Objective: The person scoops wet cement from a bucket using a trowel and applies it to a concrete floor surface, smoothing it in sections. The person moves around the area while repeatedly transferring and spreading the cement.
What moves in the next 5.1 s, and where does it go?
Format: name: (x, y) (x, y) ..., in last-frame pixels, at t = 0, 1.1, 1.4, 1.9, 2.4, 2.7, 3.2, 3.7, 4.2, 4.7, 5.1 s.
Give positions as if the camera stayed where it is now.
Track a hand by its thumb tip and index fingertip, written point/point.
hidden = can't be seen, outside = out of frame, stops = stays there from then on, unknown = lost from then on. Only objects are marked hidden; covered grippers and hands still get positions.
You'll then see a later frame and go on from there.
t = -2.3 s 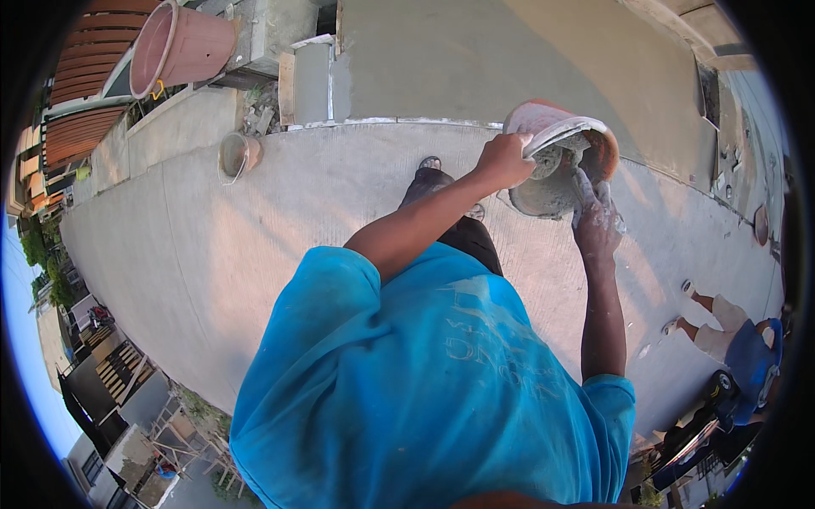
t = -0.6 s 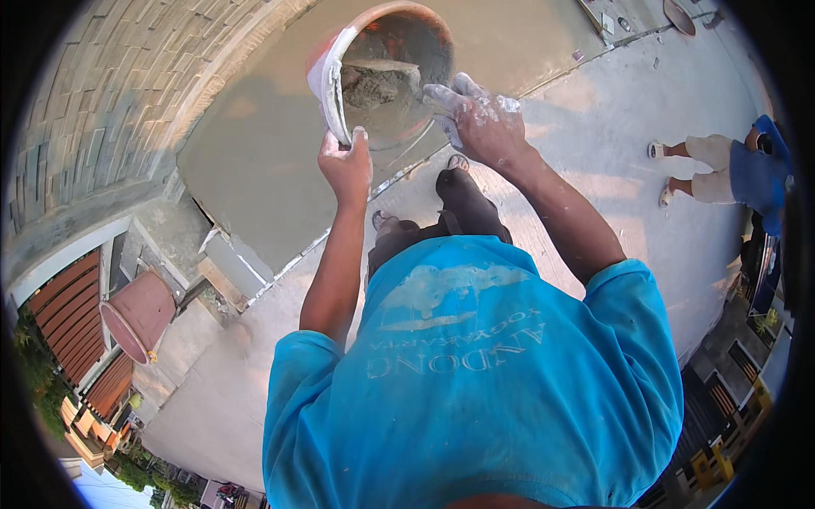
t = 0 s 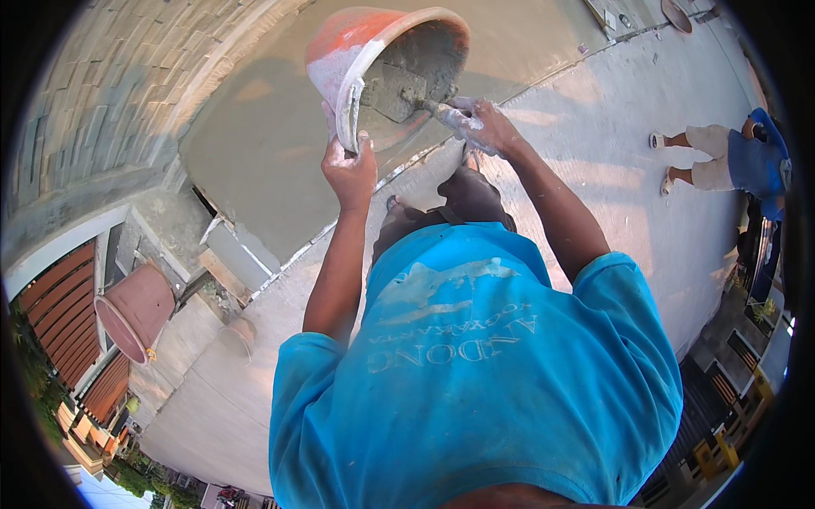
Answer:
orange cement bucket: (386, 76) (372, 250) (382, 278) (370, 217) (386, 145) (413, 124) (424, 137) (538, 200) (537, 300) (507, 309) (516, 265)
steel trowel with wooden handle: (414, 97) (365, 28) (387, 28) (427, 29) (465, 102) (489, 121) (485, 168) (553, 245) (516, 334) (483, 345) (510, 313)
left hand: (364, 135)/(359, 129) (390, 268)/(383, 274) (401, 288)/(397, 293) (388, 240)/(380, 244) (401, 182)/(390, 180) (409, 170)/(401, 161) (370, 177)/(370, 171) (440, 216)/(429, 214) (497, 257)/(486, 249) (391, 246)/(384, 246) (329, 276)/(330, 277)
right hand: (448, 114)/(447, 111) (386, 30)/(385, 29) outside (446, 40)/(446, 35) (457, 131)/(462, 130) (460, 142)/(465, 143) (454, 168)/(451, 179) (537, 226)/(526, 235) (528, 313)/(511, 310) (495, 330)/(485, 328) (514, 292)/(510, 284)

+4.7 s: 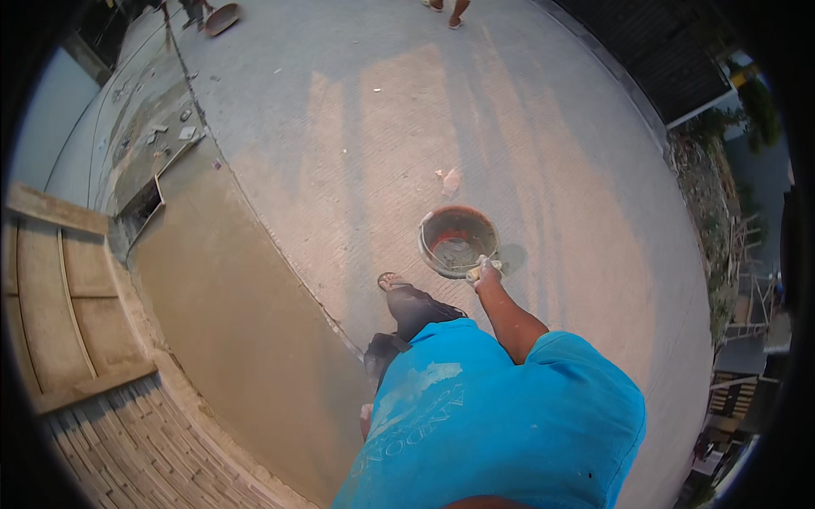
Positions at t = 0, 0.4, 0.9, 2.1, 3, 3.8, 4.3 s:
orange cement bucket: (458, 241) (408, 240) (313, 247) (270, 348) (352, 414) (345, 411) (343, 412)
steel trowel with wooden handle: (499, 263) (459, 241) (357, 220) (251, 321) (304, 408) (340, 415) (332, 410)
left hand: (372, 387)/(377, 388) (403, 433)/(408, 429) (407, 418)/(409, 415) (350, 352)/(354, 352) (365, 407)/(371, 413) (367, 406)/(367, 413) (358, 408)/(363, 422)
right hand: (480, 254)/(481, 261) (435, 240)/(430, 243) (342, 234)/(341, 236) (258, 321)/(267, 318) (318, 392)/(313, 392) (329, 390)/(335, 405) (323, 391)/(322, 405)

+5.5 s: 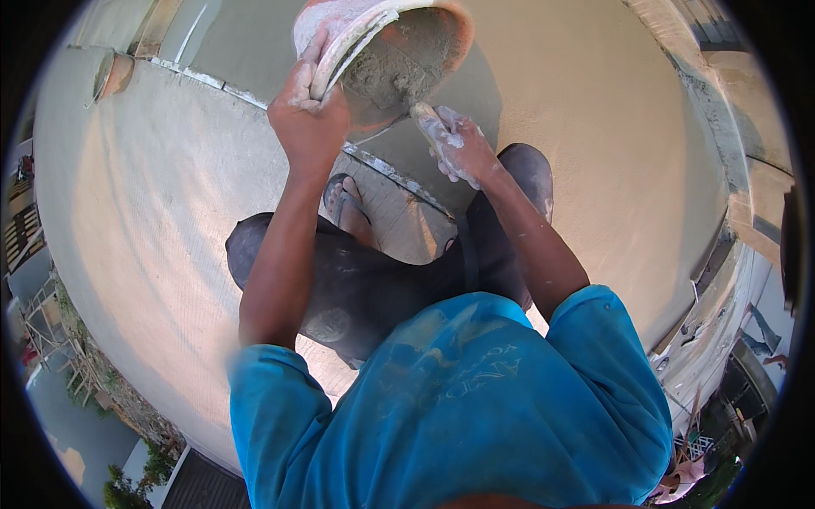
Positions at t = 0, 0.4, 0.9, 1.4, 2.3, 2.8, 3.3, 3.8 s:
orange cement bucket: (385, 61) (397, 65) (326, 107) (274, 156) (413, 60) (436, 68) (347, 78) (246, 173)
steel trowel with wooden handle: (407, 92) (408, 97) (609, 23) (699, 63) (436, 55) (433, 112) (612, 64) (706, 65)
left hand: (334, 81)/(327, 46) (327, 86)/(324, 80) (271, 154)/(263, 146) (232, 202)/(225, 196) (344, 101)/(336, 57) (358, 106)/(361, 87) (294, 118)/(283, 114) (245, 203)/(243, 204)
right hand: (427, 120)/(427, 116) (446, 119)/(433, 122) (628, 60)/(615, 52) (697, 64)/(705, 62) (460, 126)/(451, 84) (454, 143)/(443, 137) (630, 127)/(616, 107) (693, 68)/(704, 75)

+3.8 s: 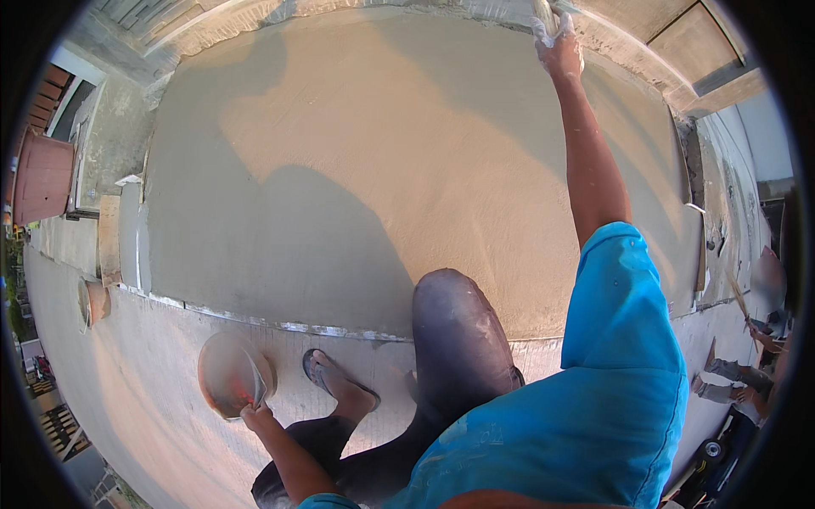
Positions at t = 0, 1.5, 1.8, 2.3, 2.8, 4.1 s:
orange cement bucket: (237, 374) (236, 398) (236, 398) (236, 398) (236, 398) (165, 328)
steel trowel with wooden handle: (542, 10) (393, 174) (380, 174) (354, 183) (365, 345) (152, 312)
left hand: (248, 397)/(249, 398) (258, 451)/(257, 449) (257, 454)/(256, 453) (252, 420)/(247, 415) (277, 501)/(277, 502) (134, 443)/(142, 451)
right hand: (533, 28)/(550, 21) (402, 200)/(409, 193) (390, 202)/(397, 192) (371, 222)/(377, 205) (382, 383)/(383, 361) (158, 343)/(165, 339)

